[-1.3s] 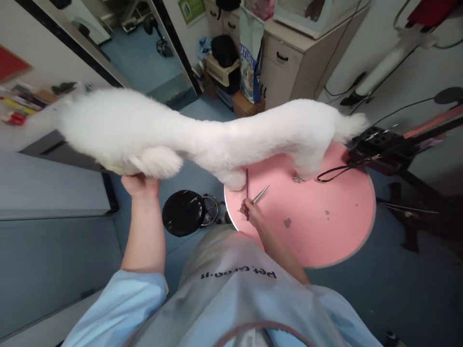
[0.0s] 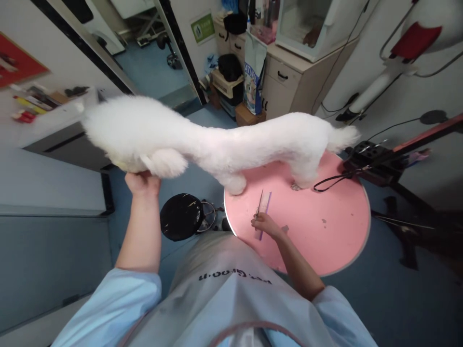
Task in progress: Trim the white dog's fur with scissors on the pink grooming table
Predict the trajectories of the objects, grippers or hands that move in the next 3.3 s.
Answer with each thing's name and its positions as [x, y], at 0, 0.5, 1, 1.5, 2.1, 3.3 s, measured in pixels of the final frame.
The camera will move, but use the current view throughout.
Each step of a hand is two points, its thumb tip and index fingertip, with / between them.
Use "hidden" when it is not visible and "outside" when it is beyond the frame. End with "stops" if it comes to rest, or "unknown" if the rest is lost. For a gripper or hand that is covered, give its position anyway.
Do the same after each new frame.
metal grooming scissors: [258, 209] [244, 194] [244, 190] [244, 189] [244, 188] [245, 201]
right hand: [250, 224]/[254, 221] [248, 199]/[249, 195] [248, 196]/[247, 194] unknown

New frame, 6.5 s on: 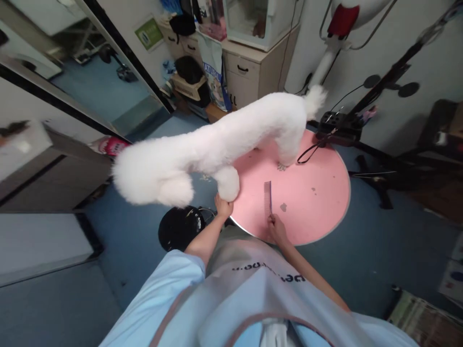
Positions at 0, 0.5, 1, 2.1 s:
purple grooming comb: [268, 204] [252, 212] [260, 230] [286, 214]
white fluffy dog: [224, 142] [244, 131] [259, 130] [264, 137]
left hand: [232, 200]/[228, 192] [246, 234]/[243, 232] [252, 238]/[246, 235] [271, 248]/[260, 240]
right hand: [270, 219]/[268, 221] [261, 214]/[258, 217] [270, 222]/[267, 225] [271, 226]/[267, 223]

